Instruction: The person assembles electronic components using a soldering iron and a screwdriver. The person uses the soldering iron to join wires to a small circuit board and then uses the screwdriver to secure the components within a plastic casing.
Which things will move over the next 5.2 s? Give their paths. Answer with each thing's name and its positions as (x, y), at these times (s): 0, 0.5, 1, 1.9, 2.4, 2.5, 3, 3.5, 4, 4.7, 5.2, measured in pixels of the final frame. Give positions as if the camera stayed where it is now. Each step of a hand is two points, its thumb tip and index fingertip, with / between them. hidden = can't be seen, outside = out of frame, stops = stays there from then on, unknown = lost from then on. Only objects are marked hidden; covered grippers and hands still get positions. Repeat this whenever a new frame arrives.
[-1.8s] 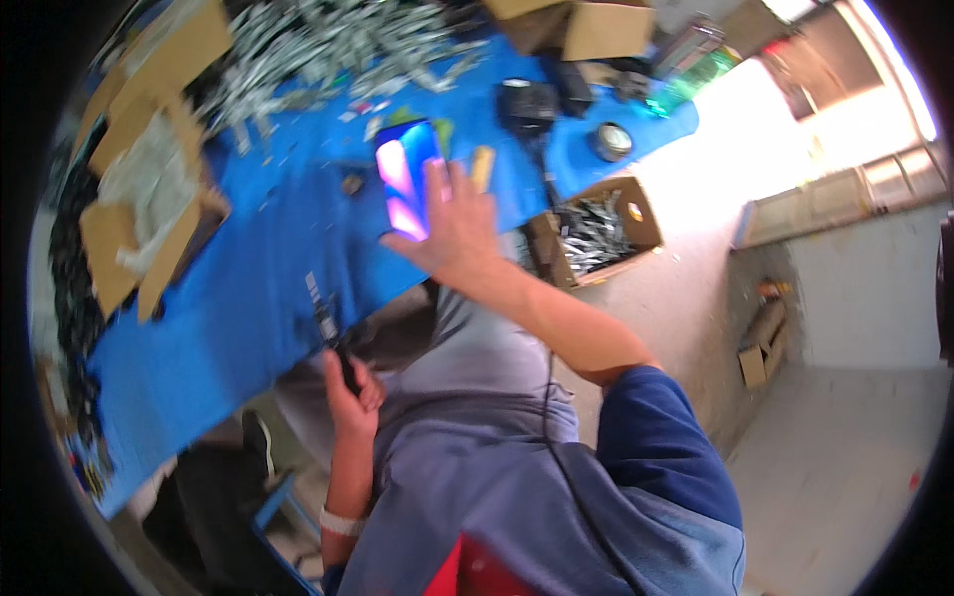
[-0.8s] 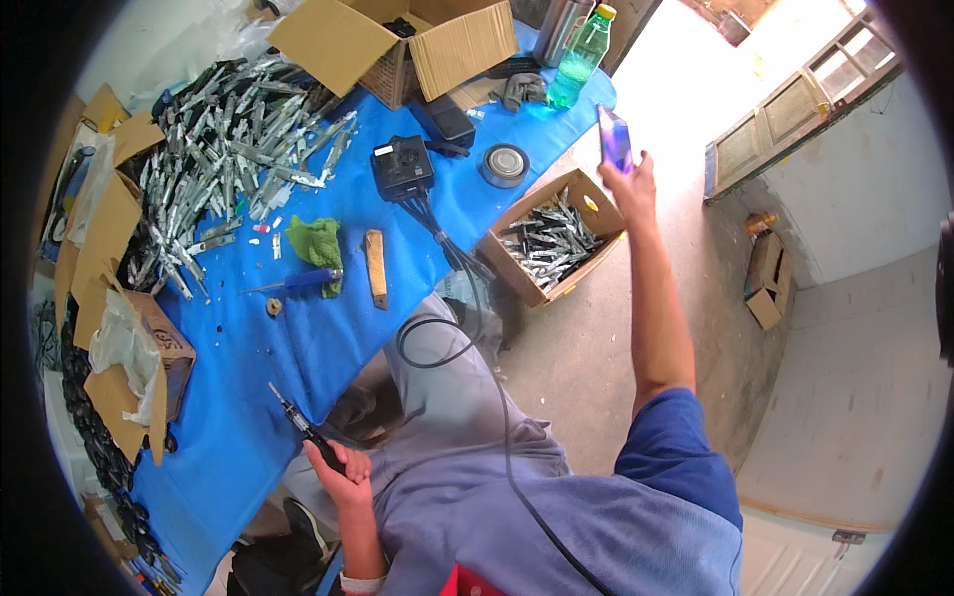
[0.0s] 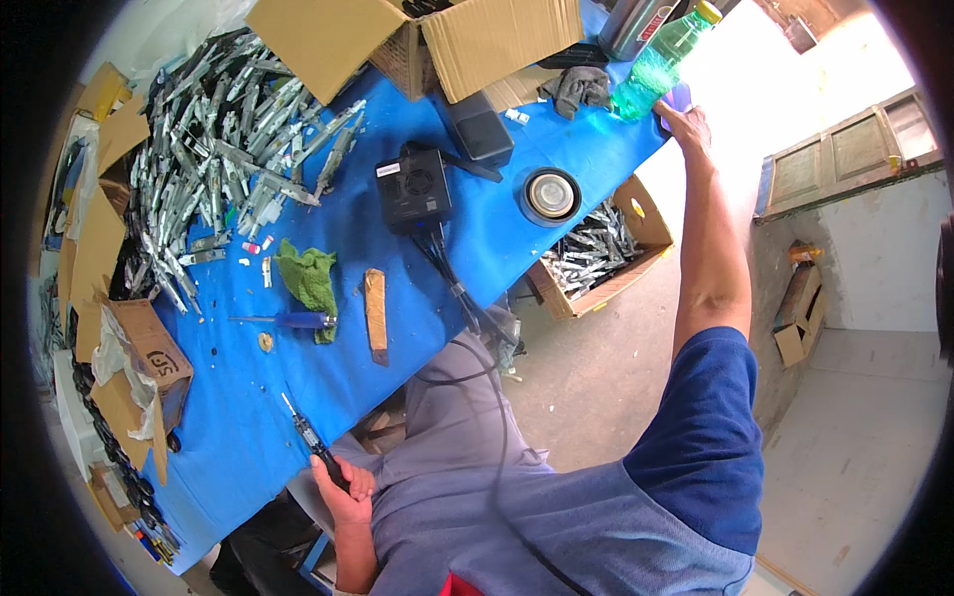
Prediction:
smartphone: (675, 104) (677, 106) (673, 113) (607, 189) stops
black soldering iron: (313, 441) (316, 439) (321, 437) (329, 406) (318, 408) (318, 408) (325, 417) (329, 412) stops
blue-handled screwdriver: (291, 320) (291, 320) (291, 320) (291, 320) (294, 308) (298, 308) (376, 407) (360, 428) (358, 433) (360, 432) (369, 435)
left hand: (306, 458)/(344, 478) (308, 458)/(346, 478) (312, 456)/(350, 477) (326, 426)/(361, 452) (318, 432)/(356, 455) (319, 431)/(357, 454) (323, 436)/(358, 465) (329, 435)/(362, 463) stops
right hand: (653, 107)/(692, 114) (659, 102)/(687, 109) (676, 94)/(690, 111) (362, 348)/(359, 326) (332, 309)/(329, 286) (334, 306)/(335, 284) (432, 386)/(433, 372) (411, 412)/(416, 392) (411, 425)/(420, 400) (412, 424)/(422, 401) (426, 427)/(431, 403)

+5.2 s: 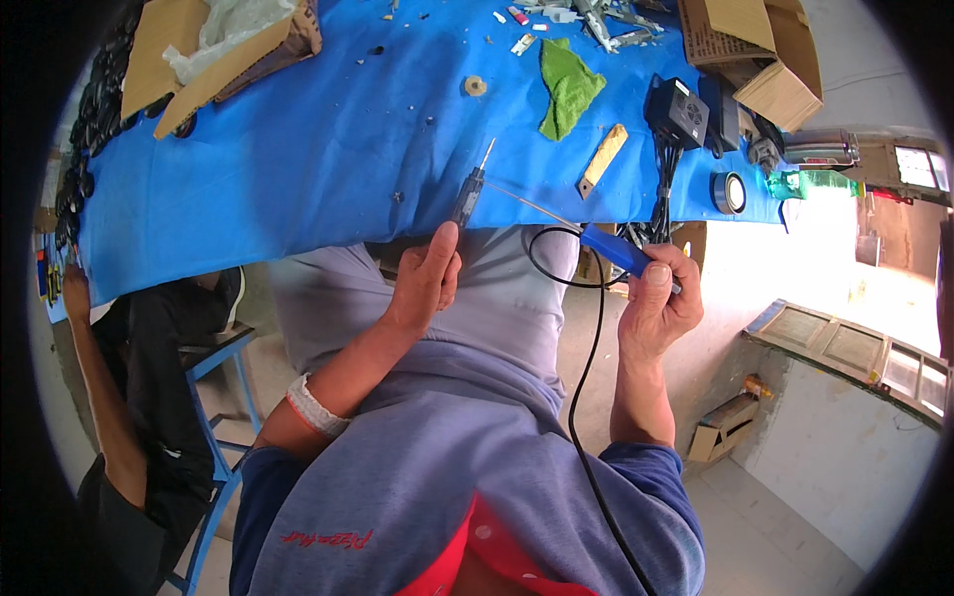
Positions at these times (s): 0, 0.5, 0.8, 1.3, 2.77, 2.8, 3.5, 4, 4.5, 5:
blue-handled screwdriver: (593, 237) (588, 235) (581, 232) (580, 231) (578, 228) (578, 226) (483, 162) (530, 189) (512, 155) (506, 145)
left hand: (447, 226)/(441, 276) (446, 225)/(441, 278) (442, 224)/(446, 278) (440, 224)/(446, 279) (442, 224)/(445, 282) (442, 224)/(445, 282) (452, 222)/(463, 282) (436, 214)/(450, 273) stops
right hand: (651, 263)/(647, 250) (643, 257)/(640, 248) (634, 253)/(633, 244) (638, 254)/(638, 246) (635, 249)/(637, 240) (635, 247)/(637, 239) (538, 129)/(565, 134) (604, 125)/(626, 140) (607, 95)/(636, 115) (603, 82)/(622, 98)

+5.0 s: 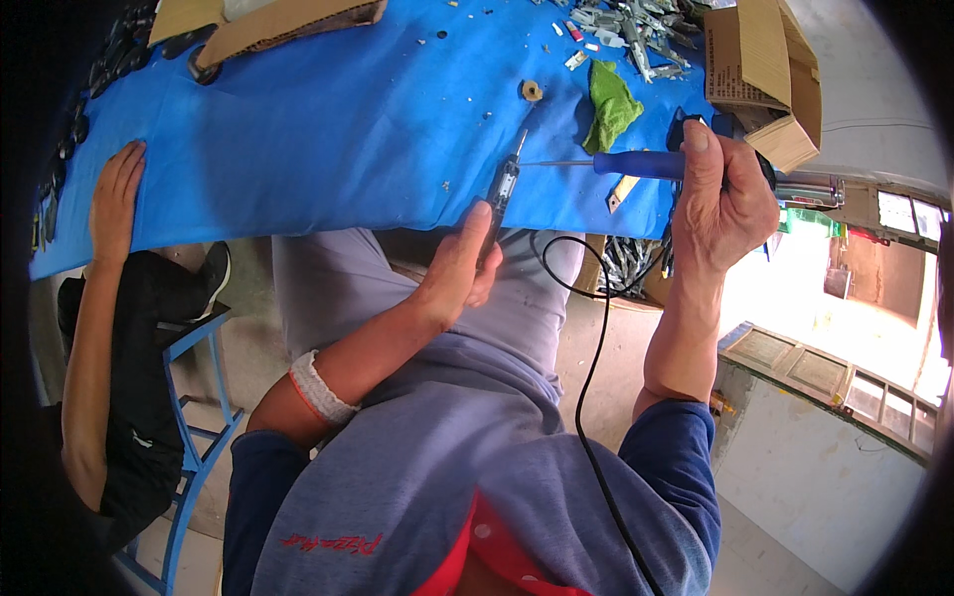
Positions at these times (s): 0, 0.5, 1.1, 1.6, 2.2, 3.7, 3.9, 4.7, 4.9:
blue-handled screwdriver: (610, 162) (608, 156) (610, 154) (596, 130) (615, 139) (603, 144) stops
right hand: (687, 127)/(691, 140) (684, 118)/(687, 133) (685, 111)/(686, 129) (636, 84)/(661, 73) (657, 100)/(689, 87) (657, 107)/(675, 88) unknown

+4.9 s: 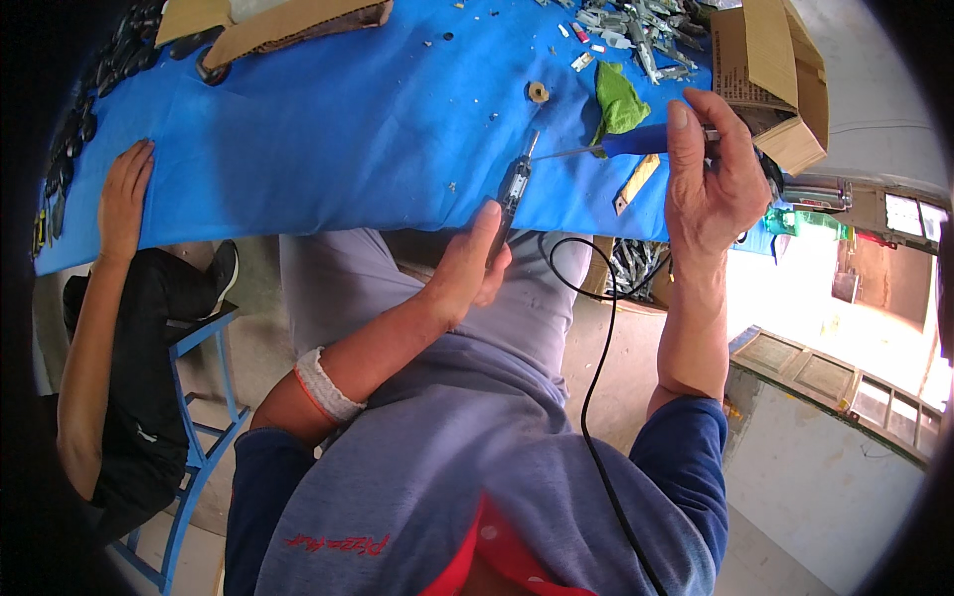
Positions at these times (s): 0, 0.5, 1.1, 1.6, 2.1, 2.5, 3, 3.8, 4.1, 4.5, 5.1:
blue-handled screwdriver: (613, 145) (612, 144) (610, 139) (589, 123) (590, 121) (596, 116) (601, 120) (594, 110) (607, 127) (598, 116) (616, 119)
right hand: (672, 109)/(688, 93) (675, 110)/(691, 93) (659, 101)/(681, 83) (641, 69)/(659, 58) (666, 68)/(641, 59) (678, 57)/(641, 36) (707, 66)/(656, 33) (679, 55)/(644, 40) (701, 96)/(673, 69) (695, 75)/(649, 54) (700, 81)/(651, 73)

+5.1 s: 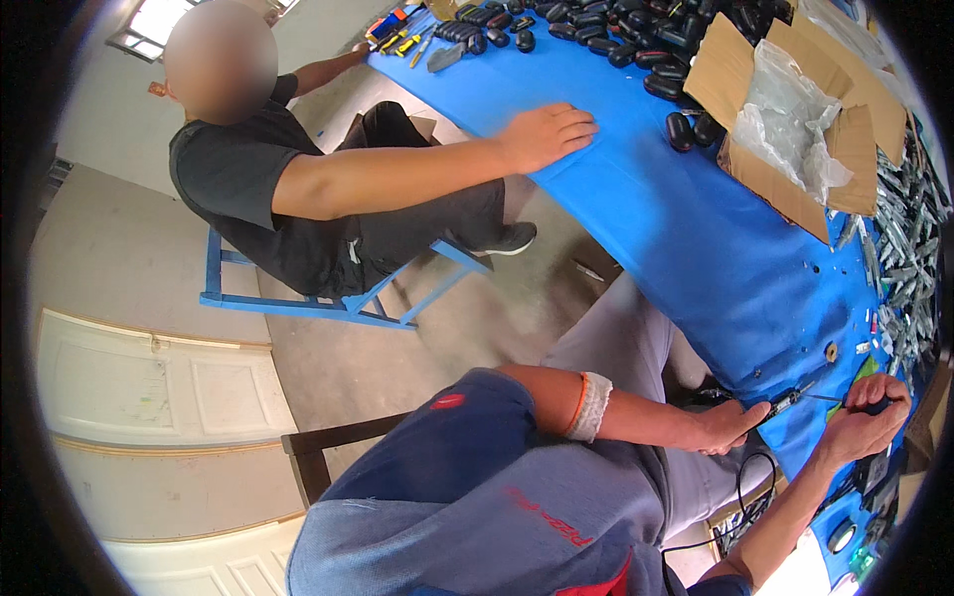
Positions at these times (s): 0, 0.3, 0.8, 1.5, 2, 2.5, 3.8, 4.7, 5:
right hand: (904, 406)/(888, 385) (902, 397)/(888, 378) (896, 414)/(887, 385) (893, 418)/(890, 391) (893, 418)/(885, 394) (893, 414)/(880, 382) (892, 409)/(894, 383) (888, 403)/(894, 381) (884, 399)/(890, 383)

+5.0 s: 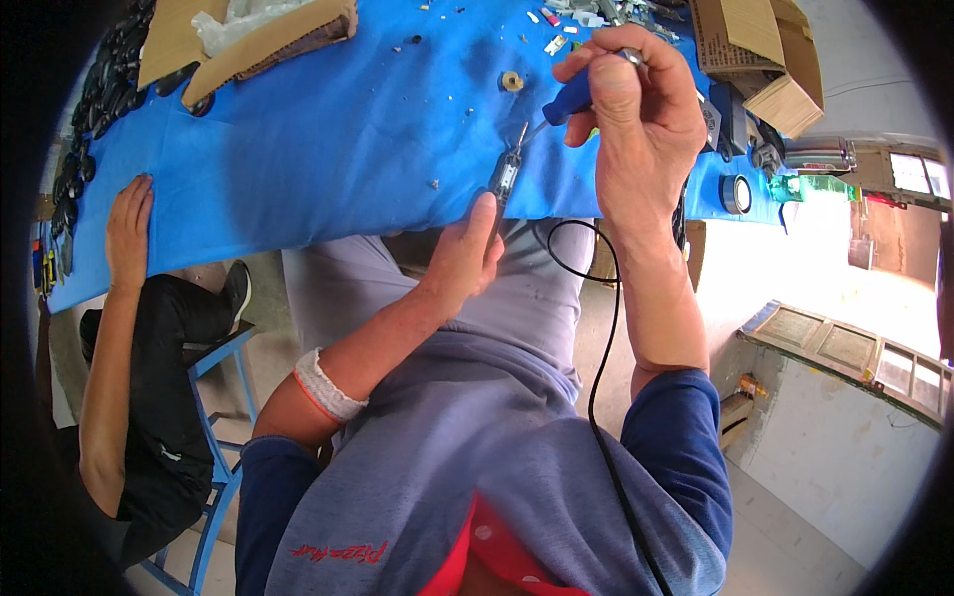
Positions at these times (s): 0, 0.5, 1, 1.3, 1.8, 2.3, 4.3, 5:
black soldering iron: (502, 182) (504, 183) (499, 182) (493, 189) (483, 209) (487, 192) (505, 181) (505, 181)
blue-handled screwdriver: (563, 104) (567, 100) (584, 92) (591, 100) (605, 91) (620, 67) (582, 109) (577, 110)
left hand: (487, 193)/(487, 256) (488, 191)/(491, 250) (483, 194)/(475, 256) (478, 192)/(471, 253) (473, 192)/(469, 250) (471, 193)/(467, 250) (500, 198)/(486, 255) (491, 190)/(489, 251)
right hand: (605, 55)/(599, 34) (601, 44)/(590, 35) (583, 46)/(612, 10) (592, 53)/(596, 35) (562, 67)/(591, 41) (600, 61)/(608, 40) (600, 88)/(626, 50) (607, 80)/(625, 42)

